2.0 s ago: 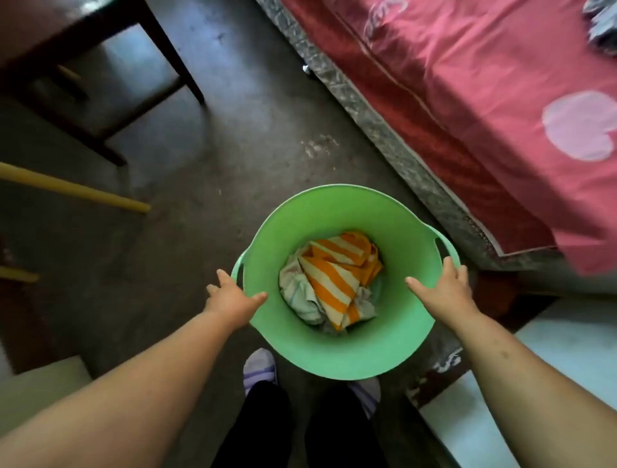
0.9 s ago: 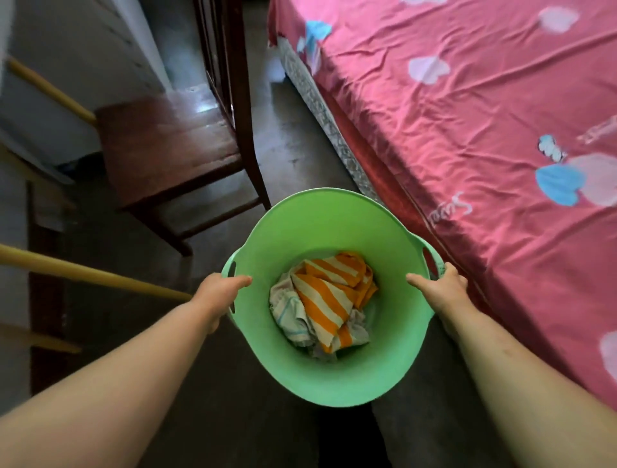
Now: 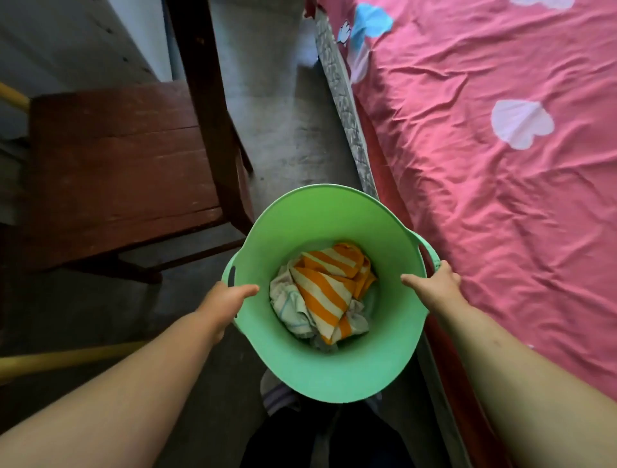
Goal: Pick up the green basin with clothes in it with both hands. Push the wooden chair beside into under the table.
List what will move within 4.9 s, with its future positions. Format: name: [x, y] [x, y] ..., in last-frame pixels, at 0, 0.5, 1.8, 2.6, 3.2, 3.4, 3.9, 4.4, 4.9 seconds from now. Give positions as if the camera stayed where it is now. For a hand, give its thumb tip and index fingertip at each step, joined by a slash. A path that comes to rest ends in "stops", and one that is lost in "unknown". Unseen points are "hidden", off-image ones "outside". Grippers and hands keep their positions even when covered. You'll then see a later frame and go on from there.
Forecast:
green plastic basin with clothes: [330, 292] [335, 277] [185, 182] stops
dark wooden chair: [164, 164] [164, 164] [170, 163] [129, 204] [84, 222] [77, 208] [67, 212] [22, 258] [22, 258]
left hand: [256, 289]/[256, 289] [254, 243]/[258, 252] outside/[17, 7] outside outside outside outside outside [245, 271]/[216, 250]
right hand: [401, 275]/[444, 262] [386, 254]/[401, 254] outside outside outside outside outside [33, 87]/[84, 79] [368, 232]/[386, 225]

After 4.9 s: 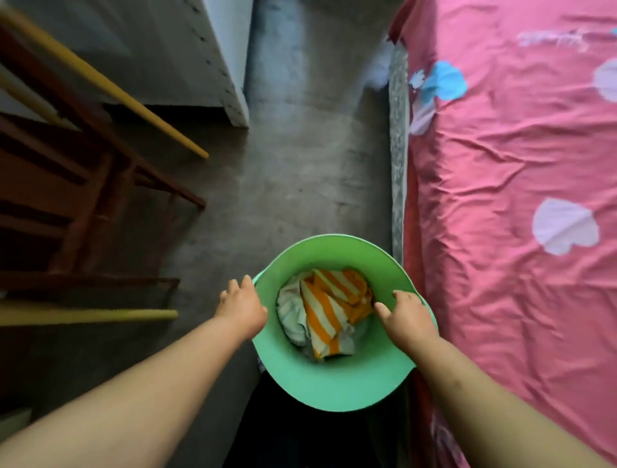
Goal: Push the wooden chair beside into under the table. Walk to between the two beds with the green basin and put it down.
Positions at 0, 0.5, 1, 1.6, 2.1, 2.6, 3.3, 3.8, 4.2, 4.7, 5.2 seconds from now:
green plastic basin with clothes: [337, 322] [336, 320] [316, 286] [339, 88] outside outside outside outside outside outside outside
left hand: [262, 307]/[243, 277] [264, 311]/[239, 295] [242, 251]/[229, 253] [252, 17]/[232, 28] outside outside outside outside outside outside outside
right hand: [376, 303]/[395, 297] [403, 335]/[436, 332] [394, 283]/[419, 283] [440, 48]/[447, 63] outside outside outside outside outside outside outside

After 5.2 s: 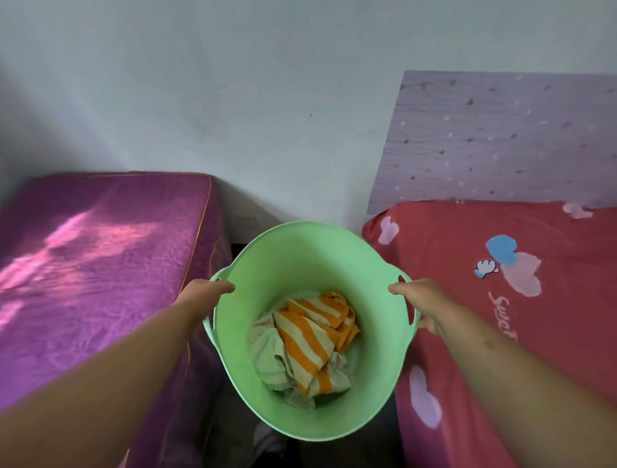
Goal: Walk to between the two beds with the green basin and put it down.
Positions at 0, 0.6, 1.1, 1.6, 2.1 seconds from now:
green plastic basin with clothes: [311, 330] [298, 260] [304, 253] stops
left hand: [233, 289]/[227, 293] [252, 239]/[249, 243] [264, 239]/[262, 242] [265, 244]/[266, 244] [268, 245]/[264, 246]
right hand: [388, 293]/[389, 292] [353, 250]/[353, 251] [348, 248]/[351, 256] [345, 250]/[350, 259] [342, 252]/[355, 251]

